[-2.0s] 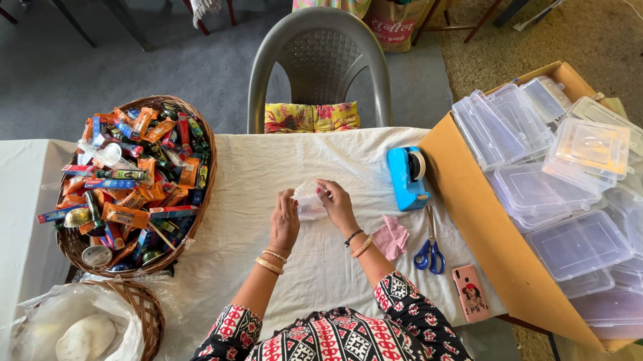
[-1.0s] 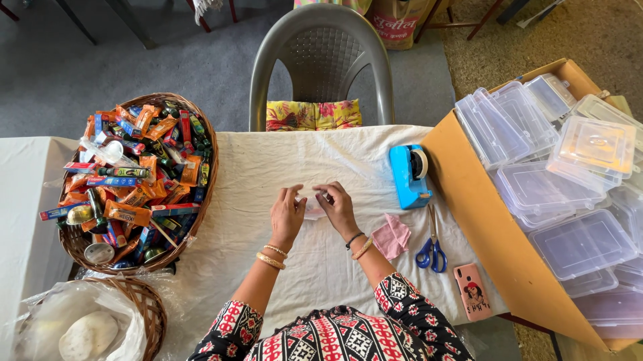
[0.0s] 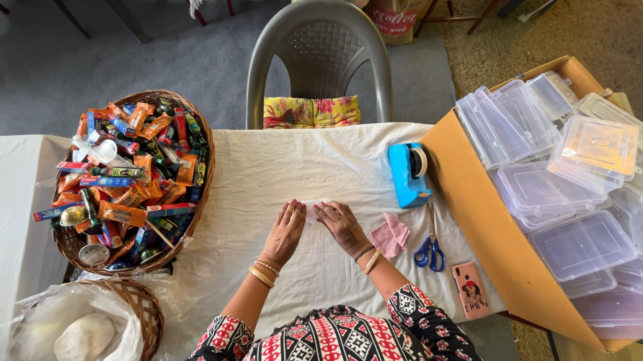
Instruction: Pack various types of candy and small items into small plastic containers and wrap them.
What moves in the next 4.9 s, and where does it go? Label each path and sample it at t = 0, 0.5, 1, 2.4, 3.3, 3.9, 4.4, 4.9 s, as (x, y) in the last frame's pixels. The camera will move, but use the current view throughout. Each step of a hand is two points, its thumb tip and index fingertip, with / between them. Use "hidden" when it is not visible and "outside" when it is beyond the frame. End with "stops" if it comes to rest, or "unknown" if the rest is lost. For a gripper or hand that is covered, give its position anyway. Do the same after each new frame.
left hand: (297, 224)/(303, 204) (298, 223)/(303, 205) (296, 223)/(304, 204) (297, 223)/(304, 204) (297, 223)/(304, 204) (304, 221)/(302, 203) (299, 221)/(301, 205) (299, 218)/(315, 198)
right hand: (319, 222)/(314, 205) (318, 219)/(313, 205) (318, 207)/(316, 192) (321, 204)/(319, 199) (319, 212)/(313, 202) (320, 216)/(315, 200) stops

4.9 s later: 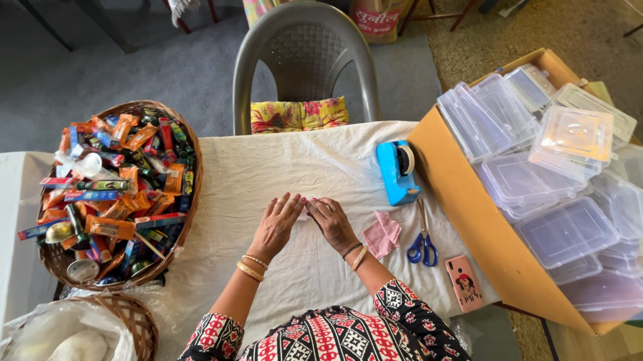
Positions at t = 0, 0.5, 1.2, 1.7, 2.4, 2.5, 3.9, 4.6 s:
left hand: (287, 219)/(303, 198) (282, 218)/(302, 197) (284, 217)/(302, 198) (282, 217)/(300, 197) (284, 219)/(300, 199) (283, 220)/(300, 199) (282, 223)/(297, 203) (287, 220)/(280, 196)
right hand: (310, 216)/(306, 201) (394, 195)/(399, 189) (410, 183)/(414, 179) (413, 186)/(413, 185) (412, 195)/(411, 195) (408, 198)/(408, 200) (303, 206)/(314, 200) (301, 198)/(316, 194)

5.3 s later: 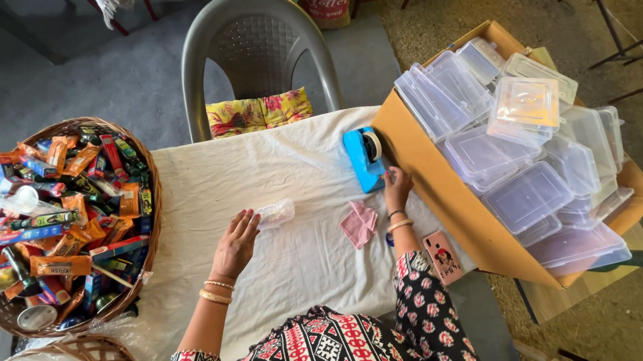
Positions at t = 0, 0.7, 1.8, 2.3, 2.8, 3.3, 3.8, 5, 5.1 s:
small clear plastic container of candy: (273, 214) (232, 242) (111, 300) (91, 297) (81, 305) (87, 343) (160, 294) (116, 183) (119, 179)
left hand: (257, 231)/(257, 215) (257, 233)/(257, 217) (254, 234)/(256, 220) (256, 235)/(256, 223) (255, 236)/(256, 222) (258, 238)/(253, 213) (295, 265)/(283, 246) (234, 210)/(223, 196) (226, 204)/(211, 193)
right hand: (388, 171)/(393, 167) (388, 181)/(396, 176) (262, 214)/(266, 216) (262, 219)/(268, 206) (264, 224)/(265, 206) (275, 217)/(283, 205) (309, 236)/(314, 222) (283, 186)/(270, 194) (273, 186)/(267, 186)

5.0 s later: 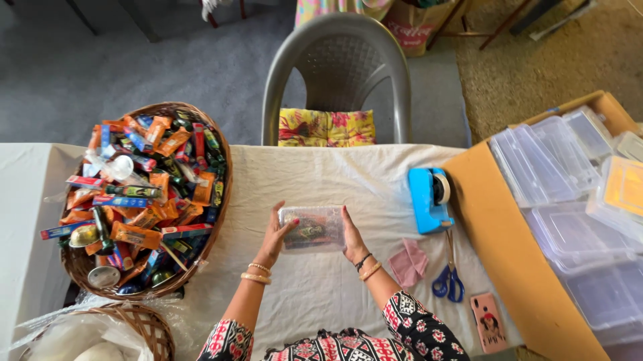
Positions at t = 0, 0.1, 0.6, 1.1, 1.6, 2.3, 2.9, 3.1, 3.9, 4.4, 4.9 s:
small clear plastic container of candy: (311, 229) (305, 220) (272, 167) (268, 171) (272, 174) (262, 194) stops
pink cloth: (408, 263) (408, 263) (408, 263) (408, 263) (408, 263) (398, 253) (393, 295) (385, 304) (318, 302) (333, 262) (335, 274)
blue and red toothpaste-style candy box: (187, 231) (187, 231) (187, 231) (187, 231) (187, 231) (187, 231) (187, 231) (207, 236) (304, 293) (332, 289) (329, 259)
left hand: (297, 221)/(287, 203) (290, 213)/(275, 197) (278, 264)/(264, 246) (284, 281)/(268, 257) (283, 284)/(269, 259) (264, 291)/(246, 269) (199, 245)/(196, 229) (189, 238)/(191, 229) (305, 286)/(299, 270) (329, 266)/(326, 252) (327, 264)/(319, 242)
right hand: (345, 207)/(327, 210) (335, 205)/(327, 203) (303, 157)/(304, 154) (300, 155)/(301, 161) (310, 158)/(303, 159) (373, 264)/(377, 245) (395, 284)/(397, 269) (386, 294)/(388, 279) (313, 284)/(303, 275) (336, 259)/(320, 253) (335, 274)/(328, 250)

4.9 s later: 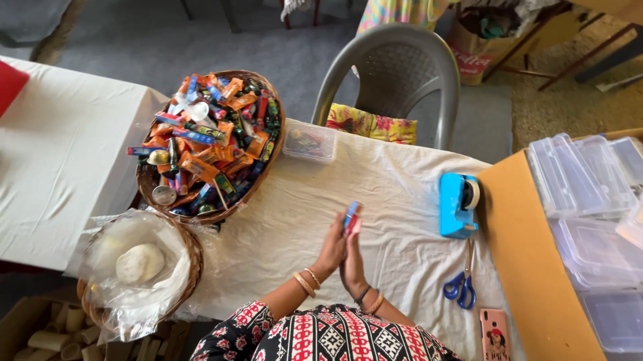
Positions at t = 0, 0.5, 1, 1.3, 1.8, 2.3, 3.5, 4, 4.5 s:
pink cloth: (354, 227) (328, 251) (358, 258) (363, 262) (365, 260) (364, 259) (341, 224) (331, 258) (363, 258)
blue and red toothpaste-style candy box: (350, 218) (326, 207) (320, 201) (319, 197) stops
dark green bottle-shaped candy: (267, 148) (267, 148) (267, 148) (267, 148) (267, 148) (265, 135) (338, 214) (328, 203) (328, 203)
left hand: (346, 228)/(343, 209) (328, 218)/(324, 200) (320, 205)/(317, 202) (319, 201)/(316, 198) (290, 181)/(284, 180) (263, 153)/(260, 151) (327, 230)/(323, 228) (326, 219)/(319, 218) (323, 206)/(320, 207)
right hand: (353, 234)/(350, 217) (335, 227)/(321, 219) (371, 247)/(365, 258) (375, 250)/(369, 260) (376, 249)/(371, 255) (377, 248)/(372, 255) (356, 213)/(339, 211) (337, 256)/(333, 252) (371, 252)/(367, 251)

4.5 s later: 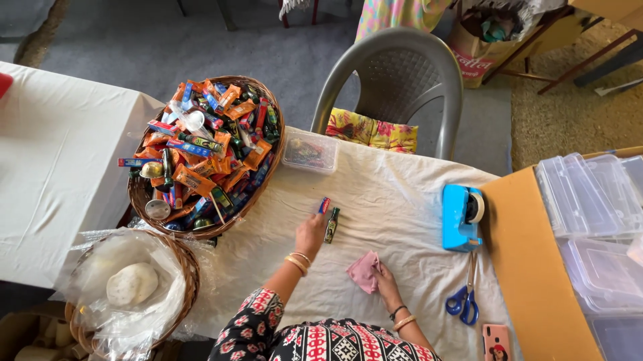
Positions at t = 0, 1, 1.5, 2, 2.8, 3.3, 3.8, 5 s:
pink cloth: (364, 272) (365, 272) (332, 222) (338, 230) (350, 249) (348, 234) (376, 266) (325, 256)
orange candy packet: (257, 153) (274, 162) (307, 205) (342, 252) (344, 239) (345, 216) stops
left hand: (324, 220)/(320, 221) (276, 166)/(271, 156) (317, 223)/(333, 220) (341, 242)/(345, 237) (337, 243)/(329, 233) (297, 260)/(295, 253) (230, 211)/(222, 206) (309, 235)/(331, 241)
right hand: (372, 266)/(368, 264) (371, 268)/(366, 262) (334, 246)/(330, 227) (348, 230)/(337, 223) (349, 247)/(339, 245) (347, 221)/(354, 226) (382, 247)/(380, 254) (332, 264)/(327, 251)

